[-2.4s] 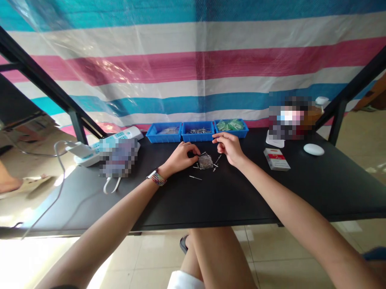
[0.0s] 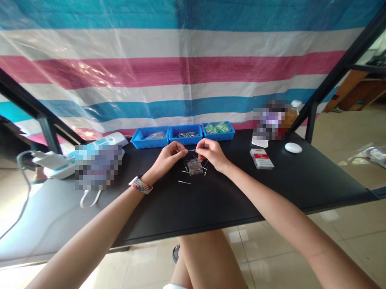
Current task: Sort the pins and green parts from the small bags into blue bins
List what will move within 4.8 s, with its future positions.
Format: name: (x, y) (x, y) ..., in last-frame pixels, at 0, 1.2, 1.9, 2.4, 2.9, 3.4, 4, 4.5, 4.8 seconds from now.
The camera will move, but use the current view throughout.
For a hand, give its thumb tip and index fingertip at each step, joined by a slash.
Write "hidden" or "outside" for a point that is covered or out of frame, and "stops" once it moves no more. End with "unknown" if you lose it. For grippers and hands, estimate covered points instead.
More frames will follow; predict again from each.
small clear plastic bag: (194, 166) (192, 149) (172, 136) (159, 135) (159, 135) (159, 135) (159, 135) hidden hidden
thin metal pin: hidden hidden (199, 158) (199, 158) (198, 158) (196, 151) (193, 151) stops
left hand: (189, 150)/(185, 152) (185, 143)/(178, 158) (170, 135)/(170, 137) (159, 134)/(158, 138) (158, 135)/(158, 132) (188, 149)/(190, 152) (193, 153)/(189, 157) (190, 151)/(187, 158) (193, 154)/(187, 154)
right hand: (196, 150)/(200, 150) (190, 153)/(194, 151) (199, 147)/(195, 146) (200, 147)/(197, 148) (202, 160)/(202, 160) (203, 153)/(202, 153) (195, 152)/(197, 152) stops

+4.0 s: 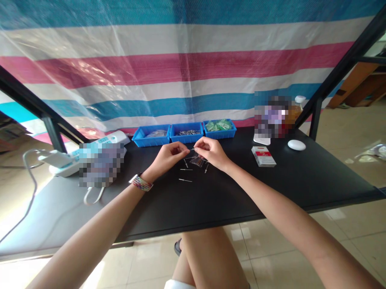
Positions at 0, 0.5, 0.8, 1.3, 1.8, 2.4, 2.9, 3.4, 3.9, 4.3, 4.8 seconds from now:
thin metal pin: hidden (190, 158) (190, 158) (190, 158) (190, 158) (190, 158) (190, 158) (191, 159) (190, 148) stops
left hand: (192, 151)/(187, 155) (189, 149)/(186, 156) (191, 152)/(186, 152) (189, 149)/(184, 157) (190, 150)/(184, 153) (190, 154)/(184, 154) (187, 158)/(187, 156) (186, 160)/(188, 159) (185, 152)/(185, 153) (191, 151)/(189, 152) (189, 149)/(185, 154)
right hand: (194, 150)/(196, 150) (194, 151)/(196, 150) (194, 149)/(197, 148) (194, 149)/(197, 149) (195, 149)/(198, 148) (195, 151)/(198, 149) (204, 138)/(202, 134) (199, 149)/(196, 148) (195, 148)/(195, 151) (194, 151)/(197, 150) (194, 150)/(198, 148)

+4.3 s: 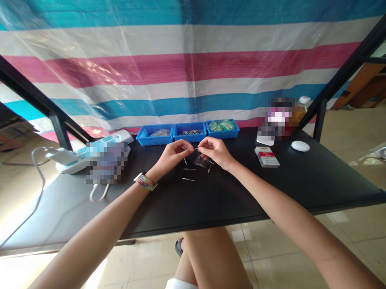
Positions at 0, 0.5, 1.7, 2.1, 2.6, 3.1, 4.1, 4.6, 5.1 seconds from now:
small clear plastic bag: (201, 161) (201, 161) (201, 161) (201, 161) (201, 161) (201, 161) (197, 158) (192, 152) (191, 146)
thin metal pin: (185, 161) (185, 161) (186, 159) (192, 149) (193, 143) (193, 146) hidden hidden hidden
left hand: (195, 150)/(192, 151) (193, 148)/(188, 153) (182, 160)/(183, 159) (189, 149)/(186, 150) (190, 147)/(188, 145) (191, 148)/(187, 153) (198, 161)/(199, 160) (191, 145)/(188, 154) (190, 145)/(193, 151)
right hand: (197, 150)/(200, 149) (198, 149)/(201, 147) (206, 146)/(201, 143) (197, 149)/(196, 148) (196, 147)/(199, 147) (197, 148)/(199, 147) (203, 142)/(201, 140) (194, 148)/(197, 149) (196, 150)/(191, 151)

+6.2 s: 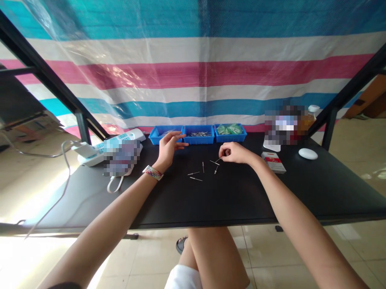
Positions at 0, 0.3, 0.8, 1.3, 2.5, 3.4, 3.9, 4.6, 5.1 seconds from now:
thin metal pin: (218, 160) (213, 149) (204, 155) (204, 154) (204, 151) hidden hidden hidden hidden
thin metal pin: (215, 163) (215, 163) (215, 163) (215, 163) (215, 163) (208, 161) (205, 161) (203, 160) (205, 155)
left hand: (180, 136)/(181, 134) (191, 141)/(193, 147) (201, 150)/(194, 160) (204, 154)/(199, 158) (202, 152)/(197, 154) (205, 170)/(200, 166) (203, 166)/(202, 164) (199, 162)/(202, 162) (202, 158)/(203, 158)
right hand: (223, 160)/(221, 159) (217, 152)/(219, 151) (207, 158)/(209, 156) (206, 157)/(209, 154) (207, 152)/(210, 151) (213, 145)/(210, 145) (210, 150)/(207, 149) (209, 154)/(206, 154) (205, 154)/(206, 155)

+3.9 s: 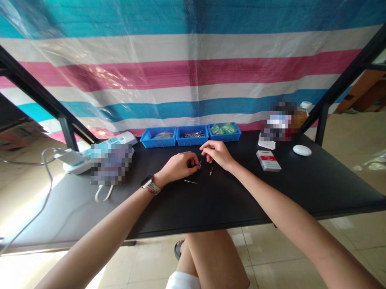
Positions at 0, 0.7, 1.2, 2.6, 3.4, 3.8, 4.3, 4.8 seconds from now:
thin metal pin: (200, 162) (199, 162) (201, 157) (196, 152) hidden hidden hidden hidden
thin metal pin: (199, 170) (199, 170) (199, 170) (199, 170) (199, 165) (197, 152) stops
left hand: (198, 167)/(197, 166) (194, 164)/(197, 163) (196, 160)/(197, 159) (196, 154)/(191, 155) (195, 167)/(197, 166) (193, 155)/(197, 151) (197, 153)/(194, 152) (197, 152)/(194, 150)

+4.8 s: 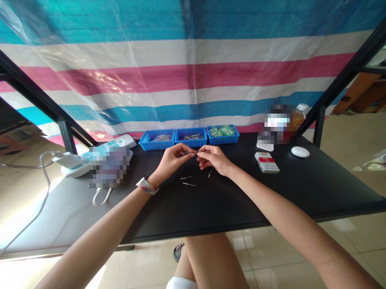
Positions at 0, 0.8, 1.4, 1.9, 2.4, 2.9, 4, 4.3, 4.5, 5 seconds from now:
thin metal pin: (197, 153) (194, 152) (196, 153) (195, 153) (196, 145) hidden hidden hidden hidden hidden
thin metal pin: (186, 177) (186, 177) (186, 177) (186, 177) (186, 177) (186, 177) (197, 154) stops
left hand: (195, 155)/(192, 153) (192, 151)/(187, 161) (193, 154)/(190, 156) (194, 153)/(190, 158) (192, 154)/(190, 156) (190, 154)/(189, 156) (196, 156)/(197, 154) (194, 153)/(192, 156) stops
right hand: (196, 154)/(199, 155) (198, 152)/(201, 152) (198, 152)/(201, 152) (198, 154)/(201, 152) (202, 147)/(204, 146) (192, 173)/(191, 173) (196, 153)/(200, 150) (194, 151)/(200, 152) (193, 153)/(199, 153) (198, 151)/(202, 151)

